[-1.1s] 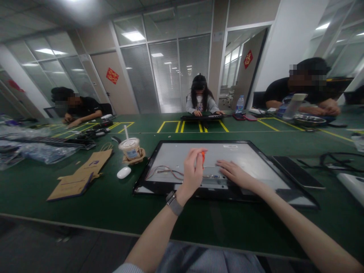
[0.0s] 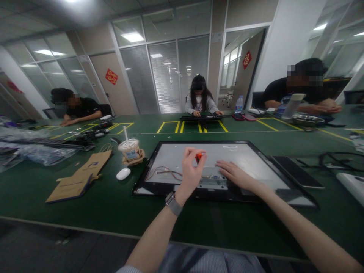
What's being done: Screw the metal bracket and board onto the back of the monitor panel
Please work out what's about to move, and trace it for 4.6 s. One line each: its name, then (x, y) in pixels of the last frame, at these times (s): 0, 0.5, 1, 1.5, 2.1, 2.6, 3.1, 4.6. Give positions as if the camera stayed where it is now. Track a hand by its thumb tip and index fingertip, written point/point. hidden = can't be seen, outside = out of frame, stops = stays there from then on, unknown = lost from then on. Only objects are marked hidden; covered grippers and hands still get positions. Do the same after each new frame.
left hand: (205, 155)/(207, 154) (206, 153)/(209, 151) (196, 150)/(201, 149) (202, 155)/(206, 150) (204, 160)/(208, 152) (197, 156)/(201, 150) stops
right hand: (219, 170)/(214, 165) (219, 170)/(214, 165) (220, 170)/(218, 166) (227, 174)/(224, 167) (233, 172)/(229, 166) (227, 163)/(223, 156) stops

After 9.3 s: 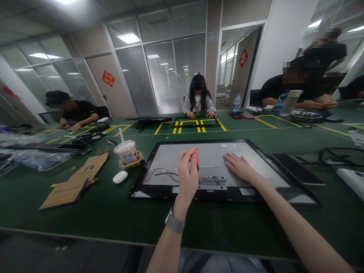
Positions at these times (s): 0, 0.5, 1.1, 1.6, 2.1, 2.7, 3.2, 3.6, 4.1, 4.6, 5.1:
left hand: (194, 155)/(199, 149) (191, 155)/(197, 149) (194, 155)/(199, 151) (196, 156)/(199, 152) (190, 155)/(195, 147) (197, 156)/(201, 150) (192, 155)/(197, 149) (202, 158)/(202, 154) (199, 156)/(201, 152) (194, 156)/(198, 149) (195, 157)/(198, 152)

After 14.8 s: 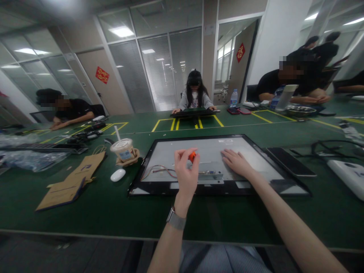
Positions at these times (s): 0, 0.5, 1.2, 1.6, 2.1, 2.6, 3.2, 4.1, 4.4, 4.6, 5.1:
left hand: (197, 155)/(197, 149) (200, 156)/(199, 151) (191, 155)/(195, 145) (198, 155)/(197, 152) (190, 155)/(195, 149) (189, 154)/(194, 149) (194, 154)/(195, 150) (191, 155)/(194, 149) stops

